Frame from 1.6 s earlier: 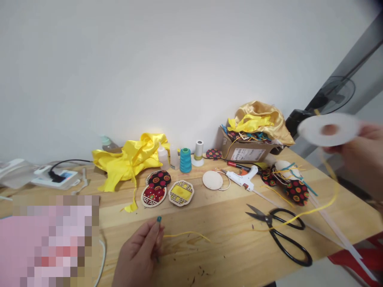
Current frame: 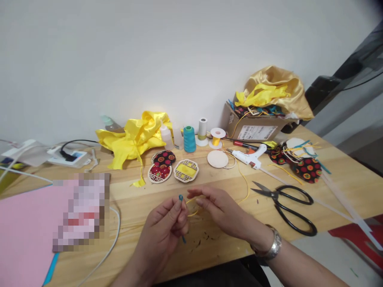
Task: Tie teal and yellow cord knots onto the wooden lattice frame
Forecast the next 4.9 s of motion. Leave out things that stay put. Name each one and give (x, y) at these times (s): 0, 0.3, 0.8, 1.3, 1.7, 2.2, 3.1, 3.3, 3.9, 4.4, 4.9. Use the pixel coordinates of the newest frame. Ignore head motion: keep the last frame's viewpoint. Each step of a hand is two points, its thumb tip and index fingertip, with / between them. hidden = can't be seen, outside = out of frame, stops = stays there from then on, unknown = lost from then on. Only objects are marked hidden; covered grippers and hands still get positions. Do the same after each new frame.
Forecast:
teal knotted cord: (181, 199) (189, 198) (187, 197) (189, 195) (188, 195) (194, 200) (194, 202) (190, 199) (180, 194) (179, 193) (178, 192)
yellow cord length: (193, 207) (199, 212) (201, 201) (197, 192) (194, 196) (196, 197) (196, 196) (197, 207) (191, 208) (192, 207) (191, 205)
black scissors: (285, 203) (285, 203) (285, 203) (285, 203) (285, 203) (285, 203) (285, 203) (285, 203) (276, 196) (283, 203) hidden
left hand: (183, 201)/(186, 210) (192, 200)/(195, 209) (190, 198)/(194, 200) (194, 197)/(195, 204) (192, 197)/(194, 206) (194, 203)/(196, 200) (198, 205)/(197, 211) (194, 202)/(192, 209) (184, 197)/(184, 201) (183, 196)/(183, 196) (182, 194)/(181, 195)
right hand: (198, 199)/(188, 192) (201, 205)/(203, 215) (205, 199)/(212, 209) (200, 194)/(202, 203) (195, 197)/(194, 206) (197, 200)/(204, 217) (196, 204)/(204, 213) (209, 195)/(211, 205) (280, 192)/(279, 191) (293, 203)/(289, 195) unknown

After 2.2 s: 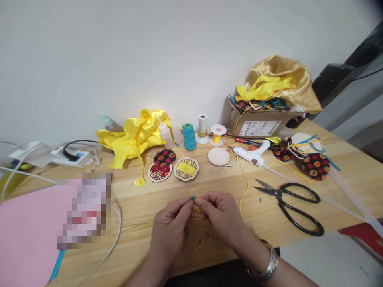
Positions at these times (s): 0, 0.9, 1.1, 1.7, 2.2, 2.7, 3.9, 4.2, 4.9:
teal knotted cord: (193, 199) (193, 201) (188, 198) (178, 193) (177, 192) (176, 191) (180, 195) (182, 197) (184, 198)
yellow cord length: (194, 195) (194, 195) (196, 206) (190, 207) (191, 207) (189, 204) (183, 202) (186, 200) (187, 198)
black scissors: (289, 202) (289, 202) (289, 202) (279, 194) (287, 201) hidden (226, 210) stops
left hand: (193, 202)/(195, 199) (197, 205)/(196, 210) (192, 201)/(190, 208) (182, 196)/(182, 200) (181, 195)/(181, 195) (180, 194)/(180, 194) (182, 197)/(181, 194) (183, 199)/(184, 196) (184, 200)/(187, 199)
right hand: (196, 199)/(203, 216) (195, 203)/(203, 212) (208, 194)/(211, 204) (283, 190)/(282, 189) (298, 200)/(293, 192) unknown

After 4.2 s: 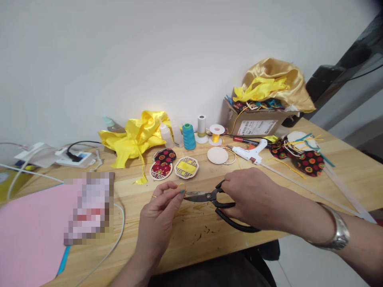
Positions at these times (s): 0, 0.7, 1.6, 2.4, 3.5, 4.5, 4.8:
teal knotted cord: (183, 193) (185, 194) (174, 187) (177, 167) (189, 176) (183, 169) (184, 170)
yellow cord length: (186, 195) (187, 194) (178, 190) (181, 169) (191, 174) (190, 169) (190, 171)
black scissors: (223, 203) (223, 203) (279, 188) (288, 186) stops
left hand: (184, 195)/(184, 192) (185, 195)/(187, 195) (179, 188)/(177, 187) (182, 167)/(179, 170) (191, 177)/(191, 180) (184, 170)/(187, 174) (184, 171)/(188, 174)
right hand: (219, 206)/(231, 199) (221, 205)/(233, 200) (275, 191)/(284, 191) (231, 185)/(223, 189) (188, 171)/(187, 174) (195, 167)/(189, 167) (194, 172)/(191, 174)

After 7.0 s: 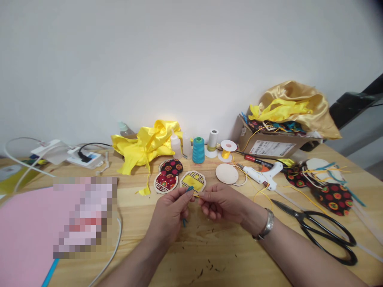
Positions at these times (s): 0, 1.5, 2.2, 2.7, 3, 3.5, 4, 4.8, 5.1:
teal knotted cord: (190, 189) (189, 188) (192, 191) (195, 190) (196, 191) (197, 192) (199, 195) hidden hidden
yellow cord length: (197, 196) (196, 193) (197, 193) (198, 193) (198, 193) (199, 193) (200, 194) (206, 198) (205, 198)
left hand: (194, 191)/(194, 193) (193, 191)/(195, 191) (194, 194)/(196, 190) (193, 194)/(197, 191) (194, 196)/(198, 191) (194, 199)/(200, 191) (196, 200)/(202, 195) (205, 200)/(212, 194) (204, 198)/(210, 192)
right hand: (197, 194)/(201, 205) (201, 190)/(210, 204) (199, 190)/(199, 203) (198, 192)/(197, 202) (199, 192)/(200, 201) (200, 195)/(201, 204) (201, 190)/(205, 206) (203, 193)/(201, 196) (203, 194)/(204, 198)

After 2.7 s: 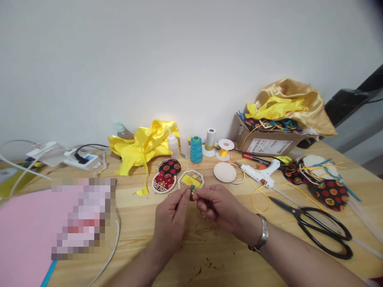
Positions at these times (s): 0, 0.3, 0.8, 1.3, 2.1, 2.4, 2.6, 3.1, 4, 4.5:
teal knotted cord: (192, 189) (193, 190) (194, 191) (196, 193) hidden hidden hidden (183, 226) stops
yellow cord length: (195, 192) (195, 192) (196, 192) (198, 193) (203, 197) (202, 197) stops
left hand: (190, 193)/(194, 190) (191, 195)/(196, 190) (191, 198)/(197, 190) (193, 199)/(199, 193) (202, 199)/(209, 193) (201, 197)/(207, 191) (201, 197)/(206, 194) (195, 193)/(199, 196) (197, 196)/(202, 197) (200, 197)/(203, 197)
right hand: (195, 191)/(195, 200) (196, 191)/(197, 200) (197, 194)/(198, 203) (198, 189)/(202, 205) (200, 192)/(199, 195) (200, 193)/(201, 197) (201, 192)/(204, 198) (201, 192)/(201, 192) (201, 195)/(201, 192) (203, 196)/(201, 199)

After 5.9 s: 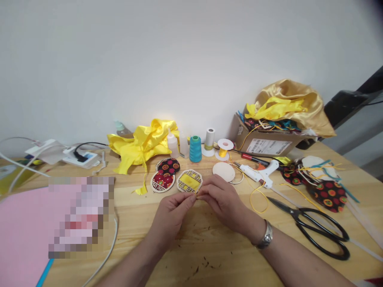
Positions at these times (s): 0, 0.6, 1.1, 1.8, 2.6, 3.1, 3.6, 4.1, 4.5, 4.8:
right hand: (201, 196)/(198, 197) (199, 195)/(198, 189) (200, 194)/(201, 196) (199, 196)/(201, 198) (201, 194)/(198, 196) (203, 190)/(202, 194) (208, 185)/(206, 189) (206, 186)/(204, 191) (198, 192)/(198, 191) (198, 194)/(198, 194)

